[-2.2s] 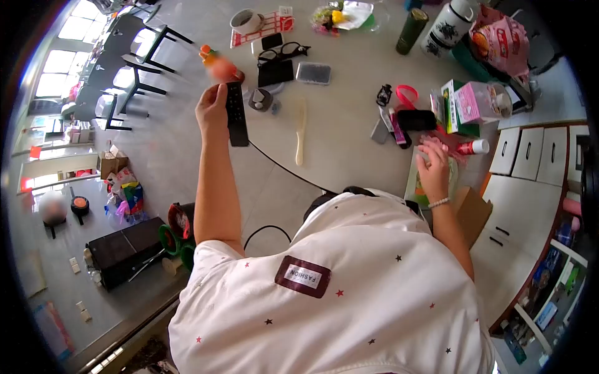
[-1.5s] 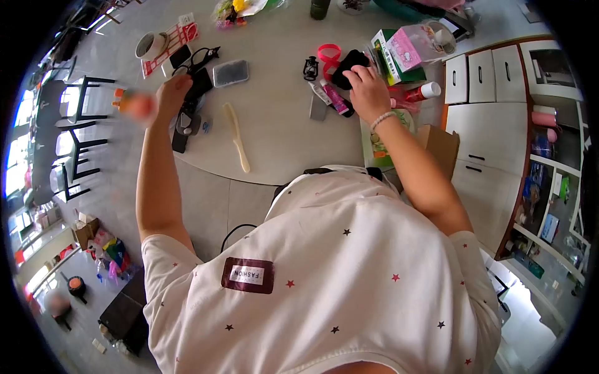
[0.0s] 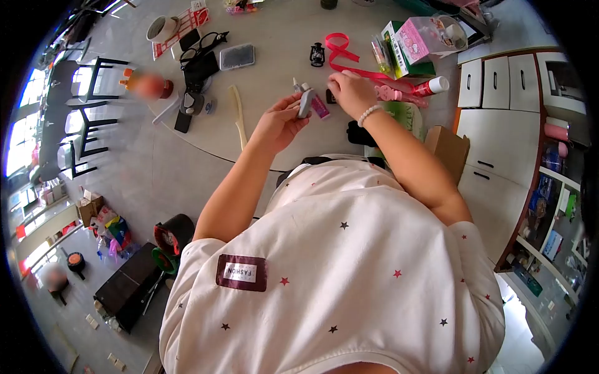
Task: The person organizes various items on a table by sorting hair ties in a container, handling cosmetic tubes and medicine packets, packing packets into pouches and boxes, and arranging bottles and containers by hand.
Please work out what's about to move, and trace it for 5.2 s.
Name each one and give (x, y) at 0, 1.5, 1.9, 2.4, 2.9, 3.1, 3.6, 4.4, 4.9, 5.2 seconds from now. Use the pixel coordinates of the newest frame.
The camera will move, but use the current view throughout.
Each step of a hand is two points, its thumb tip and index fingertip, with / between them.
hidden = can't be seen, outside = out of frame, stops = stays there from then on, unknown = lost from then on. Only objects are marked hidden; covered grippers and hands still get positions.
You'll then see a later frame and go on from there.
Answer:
flat grey case: (305, 104) (330, 128) (333, 133) (401, 158) (502, 200) (531, 212) (535, 216) (583, 223) hidden hidden
small black device: (331, 95) (367, 132) (370, 140) (430, 180) (508, 222) (533, 231) (535, 227) (582, 226) hidden hidden
left hand: (296, 103)/(304, 97) (339, 137)/(335, 132) (342, 144)/(341, 134) (406, 167)/(405, 162) (507, 203)/(505, 199) (534, 220)/(535, 208) (537, 225)/(535, 215) (570, 203)/(568, 203) unknown
right hand: (329, 85)/(334, 83) (344, 139)/(344, 130) (348, 147)/(345, 138) (417, 181)/(420, 171) (500, 221)/(510, 207) (526, 229)/(544, 224) (529, 230)/(541, 227) unknown

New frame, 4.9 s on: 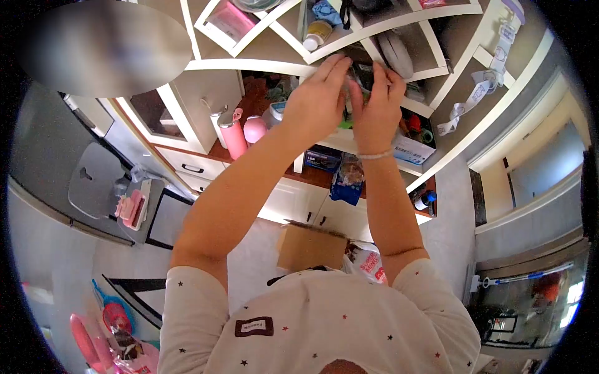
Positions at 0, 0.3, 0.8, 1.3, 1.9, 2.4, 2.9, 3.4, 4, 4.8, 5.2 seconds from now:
small black device: (363, 77) (355, 68) (359, 69) hidden hidden hidden hidden hidden hidden hidden hidden
left hand: (338, 90)/(345, 62) (332, 88)/(337, 62) (318, 142)/(322, 121) (289, 298)/(285, 292) outside outside outside outside outside outside outside
right hand: (353, 80)/(374, 64) (347, 79)/(359, 59) (363, 87)/(365, 80) (285, 225)/(278, 220) outside outside outside outside outside outside outside

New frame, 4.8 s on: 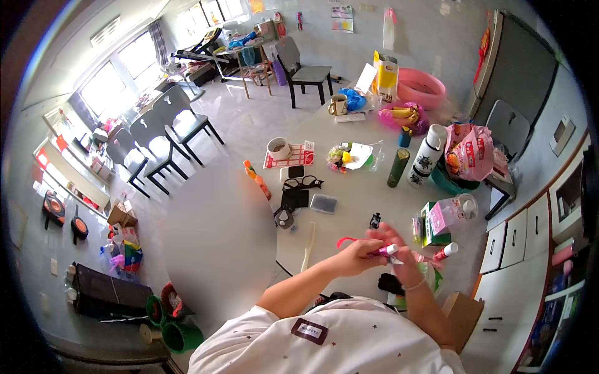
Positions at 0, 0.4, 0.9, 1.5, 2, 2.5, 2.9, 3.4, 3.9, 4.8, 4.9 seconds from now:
pink tube with white cap: (384, 251) (368, 223) (363, 219) (366, 229) hidden hidden hidden (354, 232) hidden hidden hidden
small tube with thin white nozzle: (393, 260) (383, 241) (370, 219) (374, 228) (371, 228) (348, 227) (362, 225) (361, 230) (361, 235) (341, 235) (321, 234)
bright pink ribbon: (354, 243) (378, 243) (363, 263) (353, 266) (357, 266) (340, 267) (350, 265) (345, 265) (343, 263) (316, 263) (301, 263)
pale pink decorated comb: (426, 259) (426, 259) (414, 256) (388, 243) (360, 240) (340, 242) (353, 240) (361, 242) (347, 249) (327, 250) (311, 250)
white and red medicine packets: hidden hidden hidden hidden (417, 219) (403, 217) (397, 226) (377, 250) (365, 252) (348, 251) (347, 252)
small yellow and peach tube: (416, 229) (416, 229) (416, 229) (416, 229) (416, 229) (416, 229) (416, 229) (416, 229) (416, 229) (364, 241) (361, 242)
left hand: (384, 262)/(389, 255) (371, 231)/(373, 230) (365, 224)/(371, 226) (370, 234)/(373, 234) (370, 229)/(369, 233) (346, 230)/(346, 234) (359, 227)/(359, 230) (371, 238)/(366, 241) (357, 244)/(357, 239) (337, 242)/(335, 241) (320, 241)/(316, 241)
right hand: (405, 245)/(382, 225) (377, 247)/(369, 254) (420, 257)/(420, 255) (389, 251)/(396, 247) (414, 230)/(417, 226) (408, 217)/(410, 213) (407, 228)/(405, 219) (384, 248)/(384, 230) (379, 241)/(376, 226) (353, 248)/(355, 244) (350, 249)/(353, 247)

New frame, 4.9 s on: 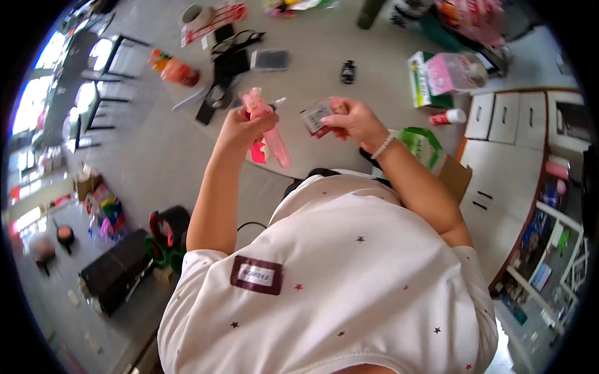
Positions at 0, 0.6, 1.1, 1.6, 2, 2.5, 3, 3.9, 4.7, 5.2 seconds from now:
small tube with thin white nozzle: (274, 106) (258, 94) (249, 87) stops
bright pink ribbon: (258, 152) (216, 138) (245, 102) (235, 124) stops
pale pink decorated comb: (268, 127) (263, 114) (261, 105) (251, 130) stops
white and red medicine packets: (318, 118) (296, 118) (287, 121) (291, 118) (291, 118) (291, 118) (293, 120) (295, 123) (316, 128) (349, 144)
small yellow and peach tube: (338, 107) (308, 121) (289, 131) hidden hidden hidden hidden hidden hidden (290, 141)
clear pink plastic container: (450, 72) (450, 72) (450, 72) (450, 73) (449, 69) (325, 92) stops
green 999 medicine box: (428, 81) (428, 81) (428, 81) (428, 81) (428, 81) (428, 81) (430, 79) (317, 166) (320, 170) (332, 174)
left hand: (275, 118)/(269, 119) (262, 100)/(254, 107) (262, 119)/(257, 101) (286, 137)/(279, 122) (283, 138)/(274, 129) (304, 132)/(298, 120) (321, 134)/(320, 123) (287, 132)/(290, 110) (313, 148)/(304, 128) (314, 182)/(327, 148)
right hand: (323, 119)/(326, 115) (289, 122)/(289, 120) (295, 126)/(304, 123) (448, 86)/(476, 75) (441, 75)/(474, 69) (357, 97)/(377, 70) (425, 86)/(446, 73) (331, 171)/(322, 145) (321, 146)/(319, 130) (352, 156)/(353, 143)

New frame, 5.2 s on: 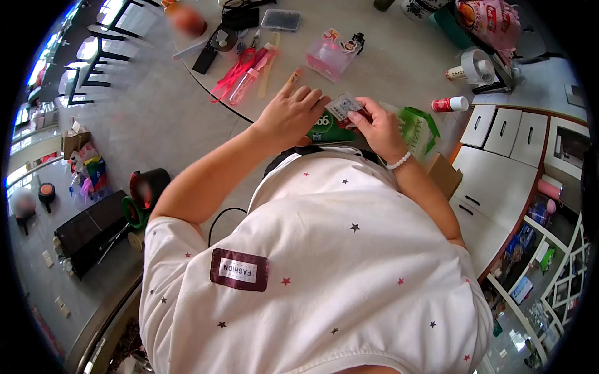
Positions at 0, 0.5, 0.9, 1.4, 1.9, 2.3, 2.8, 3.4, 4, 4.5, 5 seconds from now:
white and red medicine packets: (347, 110) (345, 132) (346, 120) (330, 102) hidden hidden hidden hidden hidden hidden hidden
green 999 medicine box: (328, 127) (324, 122) (323, 121) (323, 112) (322, 111) (330, 111) (328, 116) (329, 117) (322, 106) (168, 69) (203, 74)
red bottle with white cap: (450, 105) (450, 105) (450, 105) (450, 105) (450, 105) (450, 105) (450, 105) (450, 105) (450, 105) (450, 100) (294, 89)
left hand: (306, 136)/(326, 101) (307, 123)/(327, 94) (306, 102)/(323, 79) (314, 87)/(326, 68) (315, 89)/(329, 69) (313, 120)/(330, 82) (310, 138)/(326, 101) (308, 144)/(320, 108) (301, 132)/(307, 95) (176, 87)/(149, 85) (212, 94)/(186, 79)
right hand: (351, 114)/(353, 103) (355, 136)/(356, 123) (356, 124)/(355, 113) (338, 111)/(330, 99) (338, 110)/(336, 96) (378, 101)/(379, 96) (342, 136)/(338, 107) (344, 138)/(334, 115) (420, 112)/(438, 102) (440, 94)/(447, 97) (292, 102)/(294, 81)

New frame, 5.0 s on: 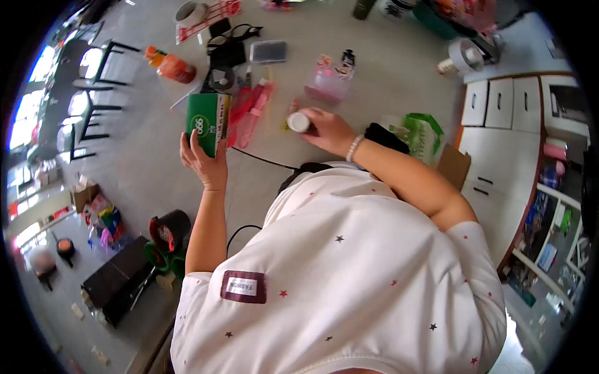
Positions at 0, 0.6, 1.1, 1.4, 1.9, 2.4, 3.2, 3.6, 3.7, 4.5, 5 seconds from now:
black pouch: (387, 140) (387, 140) (387, 140) (387, 140) (387, 140) (387, 140) (387, 140) (372, 142) (348, 139) (297, 138) (297, 138)
clear pink plastic container: (329, 79) (335, 75) (217, 81) (194, 133) (196, 111) stops
green 999 medicine box: (209, 122) (213, 111) (208, 128) (211, 149) (216, 113) stops
red bottle with white cap: (301, 122) (288, 114) (288, 114) (288, 114) (288, 114) (288, 114) (272, 135) (264, 136) (265, 138) stops
miniature black lantern: (348, 59) (348, 59) (348, 59) (348, 59) (348, 59) (357, 45) (397, 39) stops
green and white bag: (418, 137) (418, 137) (418, 137) (418, 137) (418, 137) (418, 137) (418, 137) (418, 137) (418, 137) (418, 137) (434, 152)
left hand: (222, 140)/(194, 130) (224, 132)/(194, 116) (222, 143)/(182, 130) (227, 150)/(175, 145) (223, 134)/(178, 125) (298, 139)/(272, 106) (291, 136)/(284, 126) (284, 136)/(272, 128) (285, 139)/(273, 131) (362, 156)/(360, 143) (401, 146)/(406, 121)
right hand: (302, 136)/(300, 115) (330, 90)/(329, 52) (221, 106)/(203, 46) (215, 134)/(171, 128) (331, 66)/(337, 48) (349, 47)/(356, 35) (416, 108)/(421, 96) (387, 140)/(385, 132) (365, 137)/(362, 129) (436, 124)/(444, 119) (434, 136)/(439, 123)

